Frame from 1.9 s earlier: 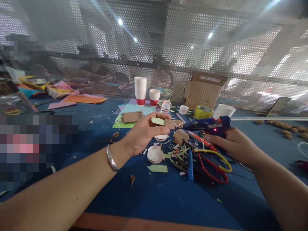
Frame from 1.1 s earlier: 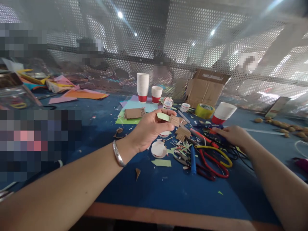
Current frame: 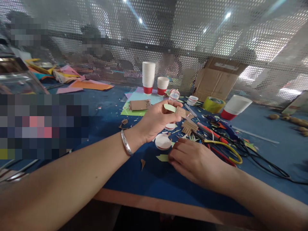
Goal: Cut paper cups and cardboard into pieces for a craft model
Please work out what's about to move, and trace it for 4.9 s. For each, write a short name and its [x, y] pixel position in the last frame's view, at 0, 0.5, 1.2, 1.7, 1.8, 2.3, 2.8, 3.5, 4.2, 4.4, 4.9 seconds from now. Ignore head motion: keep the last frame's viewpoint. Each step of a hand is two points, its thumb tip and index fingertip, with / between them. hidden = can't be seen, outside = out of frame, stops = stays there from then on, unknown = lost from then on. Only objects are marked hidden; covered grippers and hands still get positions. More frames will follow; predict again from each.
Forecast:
cardboard piece with green paper tab: [177, 110] [175, 109] [176, 112] [183, 116] [183, 117] [184, 125] [184, 128] [183, 128] [186, 129] [186, 129] [184, 125]
pointed green paper strip: [164, 158] [182, 128] [186, 130] [197, 126] [199, 126] [195, 133] [193, 138] [192, 138] [193, 138] [193, 139] [191, 131]
left hand: [184, 117]/[183, 107] [183, 115]/[180, 105] [184, 113]/[184, 109] [192, 126]/[189, 111] [191, 128]/[190, 113] [188, 137]/[192, 122] [190, 139]/[198, 128] [193, 138]/[193, 123] [194, 140]/[193, 125] [195, 140]/[194, 127] [197, 132]/[192, 126]
right hand: [171, 160]/[173, 163] [190, 129]/[190, 133] [193, 130]/[186, 123] [200, 129]/[199, 129] [202, 126]/[203, 127] [197, 132]/[193, 123] [194, 138]/[191, 135] [194, 136]/[190, 129] [191, 137]/[190, 134] [191, 137]/[193, 136] [190, 137]/[190, 132]

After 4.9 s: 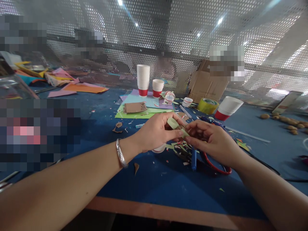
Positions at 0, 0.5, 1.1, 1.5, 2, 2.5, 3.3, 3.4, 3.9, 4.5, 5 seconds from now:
cardboard piece with green paper tab: [178, 128] [176, 123] [176, 125] [176, 125] [175, 124] [174, 122] [184, 126] [183, 127] [175, 134] [174, 130] [178, 132]
pointed green paper strip: [184, 133] [184, 129] [184, 130] [183, 131] [184, 130] [183, 129] [192, 130] [192, 130] [186, 136] hidden hidden
cut paper cup bottom: [159, 149] [159, 149] [159, 149] [159, 149] [159, 149] [159, 149] [159, 149] [158, 145] [165, 136] [172, 140] [176, 145]
left hand: [190, 134]/[185, 128] [185, 129]/[182, 124] [186, 130]/[182, 126] [187, 131]/[184, 126] [186, 128]/[182, 125] [182, 124]/[177, 118] [166, 135]/[163, 130] [160, 139]/[158, 135] [163, 128]/[164, 126] [175, 134]/[175, 129] [182, 139]/[182, 126]
right hand: [183, 140]/[183, 134] [184, 136]/[188, 138] [185, 135]/[189, 140] [185, 136]/[188, 141] [186, 135]/[188, 139] [188, 130]/[190, 125] [188, 133]/[190, 125] [188, 133]/[190, 126] [184, 140]/[181, 131] [183, 136]/[179, 136] [185, 133]/[183, 138]

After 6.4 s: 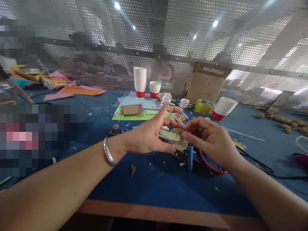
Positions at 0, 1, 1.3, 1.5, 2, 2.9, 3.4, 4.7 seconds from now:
cardboard piece with green paper tab: [173, 137] [171, 133] [171, 133] [171, 132] [171, 131] [167, 119] [150, 104] [150, 106]
pointed green paper strip: hidden [184, 134] [184, 135] [184, 135] [183, 134] [181, 120] [159, 102] hidden
cut paper cup bottom: [178, 141] [176, 134] [177, 135] [176, 135] [176, 134] [171, 118] [150, 101] [150, 105]
cut paper cup bottom: [161, 127] [161, 127] [161, 127] [161, 127] [161, 127] [161, 127] [161, 127] [167, 129]
left hand: [180, 152]/[182, 113] [176, 148]/[180, 113] [176, 148]/[181, 112] [175, 147]/[181, 112] [175, 148]/[181, 111] [173, 128]/[174, 106] [160, 108]/[152, 97] [159, 112]/[152, 99]
right hand: [182, 134]/[185, 132] [185, 130]/[187, 127] [185, 131]/[186, 128] [185, 132]/[186, 128] [186, 131]/[187, 128] [191, 125]/[192, 123] [176, 129]/[176, 130] [165, 132]/[166, 125]

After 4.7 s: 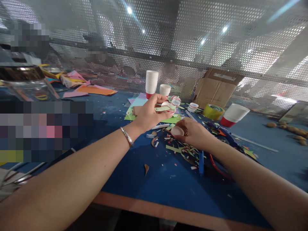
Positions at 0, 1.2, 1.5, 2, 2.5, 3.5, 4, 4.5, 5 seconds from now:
cardboard piece with green paper tab: [165, 108] [177, 133] [177, 132] [177, 129] hidden hidden hidden hidden hidden
cut paper cup bottom: [167, 107] hidden hidden hidden hidden hidden hidden [178, 141] [178, 143]
cut paper cup bottom: [177, 132] [190, 134] [191, 135] [190, 136] [190, 136] [190, 136] [189, 139] [188, 140] [187, 142]
left hand: [174, 115]/[166, 102] [189, 147]/[193, 120] [193, 145]/[194, 119] [187, 142]/[190, 120] [187, 140]/[187, 122] [187, 140]/[186, 123] [186, 139]/[186, 125] [187, 135]/[188, 125] [185, 138]/[186, 125]
right hand: [175, 134]/[176, 128] [193, 143]/[186, 126] [194, 144]/[187, 126] [193, 143]/[186, 129] [190, 143]/[185, 130] [189, 143]/[183, 131] [189, 145]/[182, 133] [187, 146]/[182, 134] [185, 148]/[181, 136]

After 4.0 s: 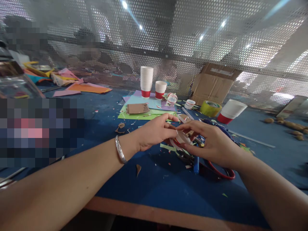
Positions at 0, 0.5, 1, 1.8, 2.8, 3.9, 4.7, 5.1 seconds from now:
cut paper cup bottom: hidden [172, 140] [171, 142] hidden hidden [173, 137] [179, 128] [181, 124]
cut paper cup bottom: [182, 137] [181, 138] [180, 141] [178, 136] [178, 134] [176, 135] [181, 131] [183, 130]
left hand: [180, 137]/[181, 122] [180, 133]/[182, 123] [178, 137]/[181, 123] [184, 144]/[184, 124] [181, 141]/[183, 122] [182, 129]/[183, 121] [184, 142]/[186, 118] [184, 138]/[187, 119]
right hand: [183, 144]/[176, 131] [181, 145]/[176, 132] [178, 147]/[174, 134] [183, 145]/[175, 136] [184, 143]/[175, 133] [187, 139]/[174, 132] [186, 132]/[183, 119] [188, 130]/[184, 120]

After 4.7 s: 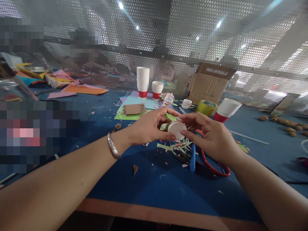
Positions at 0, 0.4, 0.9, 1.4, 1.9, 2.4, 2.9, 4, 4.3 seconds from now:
cardboard piece with green paper tab: [165, 127] [167, 126] [170, 119] [173, 120] [169, 118] [169, 119] [168, 119] [164, 114] [164, 113]
cut paper cup bottom: [177, 131] [178, 129] [181, 125] [185, 126] [185, 126] [183, 128] [181, 129] [175, 120] [174, 118]
left hand: [180, 141]/[181, 118] [179, 137]/[182, 119] [183, 131]/[179, 116] [181, 138]/[185, 119] [180, 119]/[172, 118] [176, 120]/[170, 120] [182, 122]/[173, 117] [177, 120]/[167, 107] [174, 118]/[165, 106]
right hand: [182, 131]/[178, 119] [184, 129]/[179, 120] [179, 136]/[178, 115] [181, 137]/[182, 118] [181, 136]/[182, 118] [180, 137]/[181, 119] [178, 138]/[178, 120] [187, 124]/[187, 117] [187, 123]/[187, 116]

